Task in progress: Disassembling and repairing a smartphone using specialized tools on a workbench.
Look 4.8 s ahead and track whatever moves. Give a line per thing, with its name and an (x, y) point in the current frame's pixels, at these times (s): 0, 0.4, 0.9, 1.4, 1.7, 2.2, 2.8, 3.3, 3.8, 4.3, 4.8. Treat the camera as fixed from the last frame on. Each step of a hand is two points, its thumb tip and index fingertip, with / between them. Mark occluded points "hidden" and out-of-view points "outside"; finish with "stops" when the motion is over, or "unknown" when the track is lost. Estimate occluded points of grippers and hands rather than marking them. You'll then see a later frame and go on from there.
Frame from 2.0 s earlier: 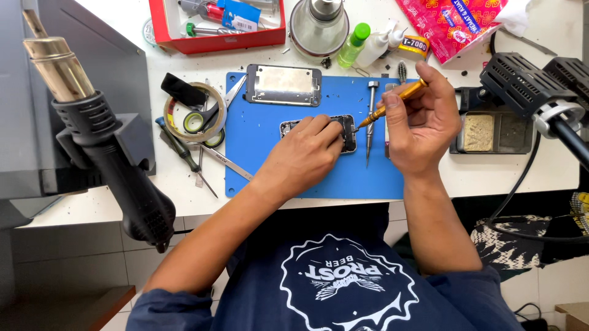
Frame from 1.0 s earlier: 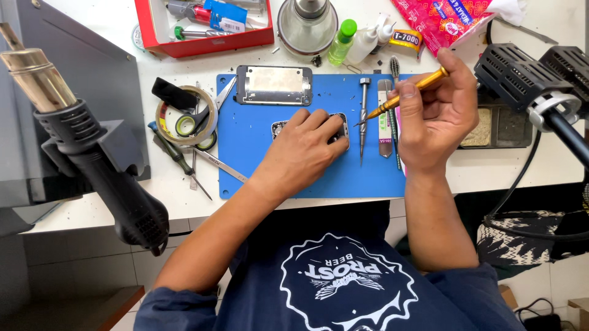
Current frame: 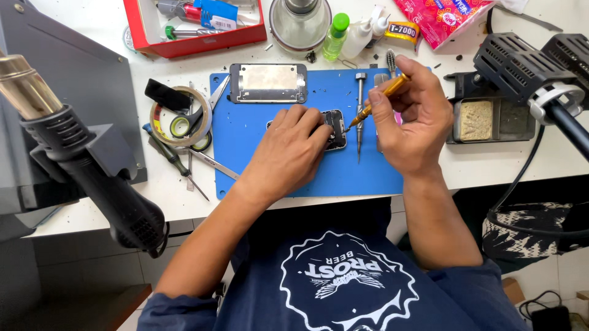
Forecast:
gold precision screwdriver: (377, 101) (373, 107) (374, 103) (372, 107) (375, 105) (390, 99) (394, 102) (367, 102) (300, 114) (304, 105) (304, 105)
left hand: (321, 138)/(316, 140) (321, 135)/(317, 138) (319, 140)/(320, 136) (321, 139)/(323, 134) (320, 140)/(325, 131) (331, 125)/(328, 124) (318, 92)/(318, 91) (303, 112)/(311, 100) (275, 118)/(277, 116) (270, 114)/(275, 111) (283, 120)/(290, 111)
right hand: (375, 92)/(399, 62) (369, 101)/(391, 73) (369, 100)/(391, 71) (369, 101)/(389, 71) (373, 98)/(394, 66) (394, 90)/(424, 59) (403, 93)/(435, 64) (376, 97)/(403, 75) (314, 116)/(322, 109) (353, 100)/(347, 93) (415, 104)/(407, 97)

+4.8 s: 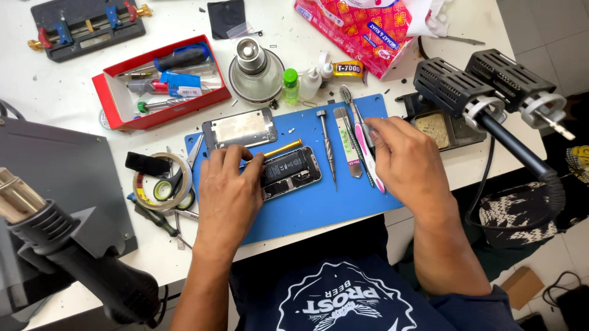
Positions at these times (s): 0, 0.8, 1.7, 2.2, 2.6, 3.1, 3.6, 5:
flat metal pry tool with label: (348, 143) (347, 133) (336, 156) (345, 129) (307, 134) (298, 145) (296, 134) (279, 135)
left hand: (257, 167)/(262, 157) (288, 176)/(280, 166) (292, 193)/(283, 166) (291, 195)/(282, 167) (289, 201)/(282, 175) (289, 201)/(280, 175) (292, 201)/(281, 169) (291, 203)/(279, 169)
right hand: (370, 131)/(363, 126) (336, 152)/(334, 134) (339, 168)/(333, 137) (348, 146)/(349, 131) (300, 148)/(304, 140) (293, 153)/(292, 151) (293, 145)/(287, 141) (283, 145)/(280, 147)

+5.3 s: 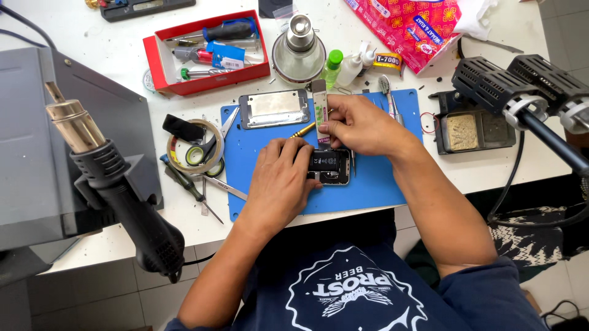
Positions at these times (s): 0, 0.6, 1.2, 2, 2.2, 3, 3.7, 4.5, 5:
gold precision screwdriver: (305, 131) (305, 131) (305, 131) (305, 131) (305, 131) (305, 131) (305, 131) (299, 143) (305, 138)
flat metal pry tool with label: (321, 112) (329, 117) (349, 123) (362, 110) (363, 105) (372, 112) (366, 130) stops
black phone battery: (322, 161) (321, 163) (317, 169) (270, 110) stops
left hand: (319, 185)/(310, 151) (318, 186)/(307, 161) (308, 170)/(305, 169) (272, 121)/(259, 101) (274, 124)/(262, 104) (305, 136)/(301, 134) (299, 140)/(305, 133) (285, 155)/(288, 116) (287, 144)/(287, 121)
right hand: (320, 125)/(315, 127) (324, 127)/(316, 122) (338, 128)/(332, 122) (347, 124)/(344, 121) (350, 120)/(347, 114) (373, 133)/(374, 122) (351, 130)/(364, 110) (300, 143)/(306, 145) (310, 135)/(303, 137)

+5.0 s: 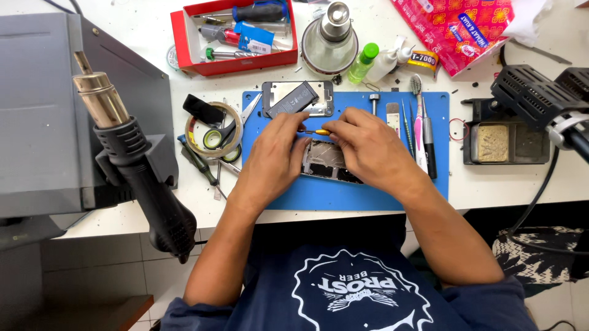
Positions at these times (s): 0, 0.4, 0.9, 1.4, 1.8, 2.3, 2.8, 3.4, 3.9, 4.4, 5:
gold precision screwdriver: (326, 132) (350, 138) (371, 134) (365, 146) (365, 149) (362, 149) (358, 157) (342, 163) stops
left hand: (306, 137)/(309, 113) (324, 139)/(323, 134) (331, 135)/(332, 138) (330, 182)/(330, 143) (332, 180)/(329, 142) (332, 181)/(329, 143) (331, 180)/(329, 142) (333, 178)/(326, 146) (333, 180)/(327, 147) (337, 182)/(336, 145) (338, 182)/(331, 160)
right hand: (332, 130)/(323, 131) (345, 135)/(339, 126) (366, 141)/(369, 126) (357, 151)/(369, 114) (354, 151)/(359, 122) (353, 150)/(355, 124) (347, 157)/(344, 137) (333, 164)/(321, 147) (338, 164)/(325, 147) (343, 168)/(327, 150) (341, 162)/(326, 147)

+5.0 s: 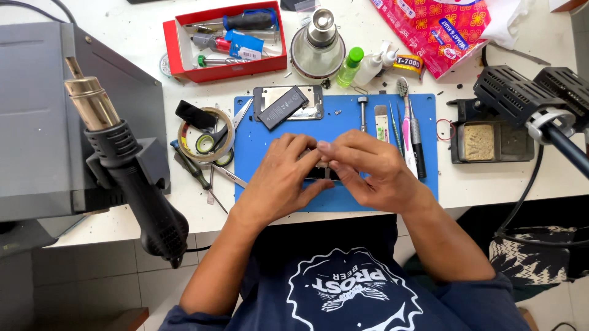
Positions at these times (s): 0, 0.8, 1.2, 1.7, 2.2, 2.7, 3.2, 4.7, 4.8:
gold precision screwdriver: (327, 162) (327, 158) (332, 157) (329, 159) (335, 156) (344, 149) (347, 146) (341, 154) (342, 153)
left hand: (330, 182)/(322, 160) (326, 180)/(322, 158) (328, 179)/(325, 156) (326, 181)/(322, 159) (325, 181)/(325, 154) (325, 180)/(326, 149) (322, 180)/(324, 154) (319, 173)/(325, 155) (313, 169)/(324, 155)
right hand: (331, 160)/(315, 145) (331, 160)/(317, 147) (330, 162)/(320, 140) (331, 161)/(317, 140) (331, 163)/(321, 133) (333, 161)/(332, 124) (336, 159)/(337, 121) (330, 166)/(333, 129) (332, 165)/(336, 128)

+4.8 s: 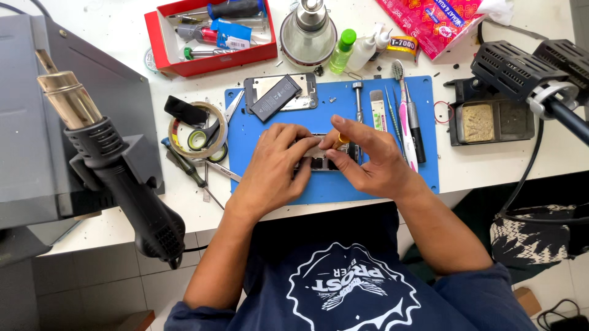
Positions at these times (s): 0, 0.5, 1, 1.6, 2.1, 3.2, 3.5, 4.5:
gold precision screwdriver: (339, 142) (352, 131) (366, 102) (385, 85) (386, 87) (346, 137) (346, 144) (335, 168)
left hand: (310, 160)/(320, 146) (314, 160)/(318, 148) (317, 138)/(316, 138) (318, 117)/(321, 117) (318, 122)/(322, 118) (311, 144)/(311, 134) (312, 146)/(310, 135) (307, 143)/(310, 136)
right hand: (328, 155)/(330, 116) (346, 138)/(365, 92) (355, 110)/(383, 60) (377, 86)/(416, 43) (376, 89)/(415, 45) (331, 150)/(342, 109) (333, 153)/(340, 119) (325, 169)/(317, 159)

